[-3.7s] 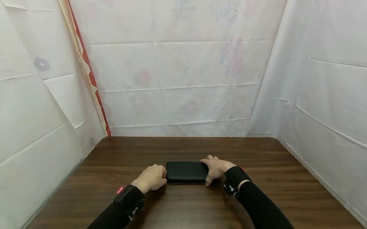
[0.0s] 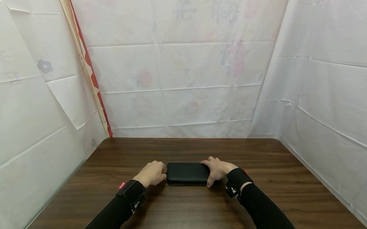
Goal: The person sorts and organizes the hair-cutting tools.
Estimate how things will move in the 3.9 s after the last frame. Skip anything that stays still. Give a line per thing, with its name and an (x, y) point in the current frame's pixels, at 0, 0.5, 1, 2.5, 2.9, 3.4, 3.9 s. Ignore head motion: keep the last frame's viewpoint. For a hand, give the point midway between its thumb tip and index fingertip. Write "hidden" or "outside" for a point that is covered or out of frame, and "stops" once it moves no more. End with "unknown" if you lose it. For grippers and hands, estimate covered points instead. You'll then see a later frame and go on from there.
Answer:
left hand: (160, 176) (159, 175) (160, 173) (159, 169) stops

